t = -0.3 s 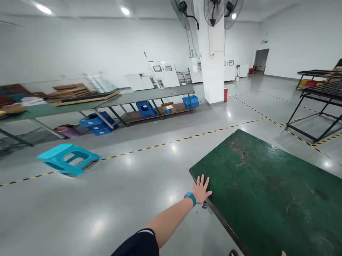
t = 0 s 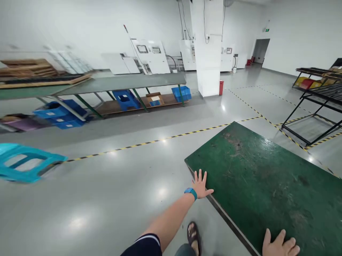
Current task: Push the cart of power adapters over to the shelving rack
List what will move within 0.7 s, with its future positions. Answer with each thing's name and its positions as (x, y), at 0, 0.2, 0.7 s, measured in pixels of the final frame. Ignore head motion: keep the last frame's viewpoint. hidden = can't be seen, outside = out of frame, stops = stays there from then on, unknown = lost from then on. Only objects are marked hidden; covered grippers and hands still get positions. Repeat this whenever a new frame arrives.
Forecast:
green-topped cart: (267, 181) (266, 182) (272, 192)

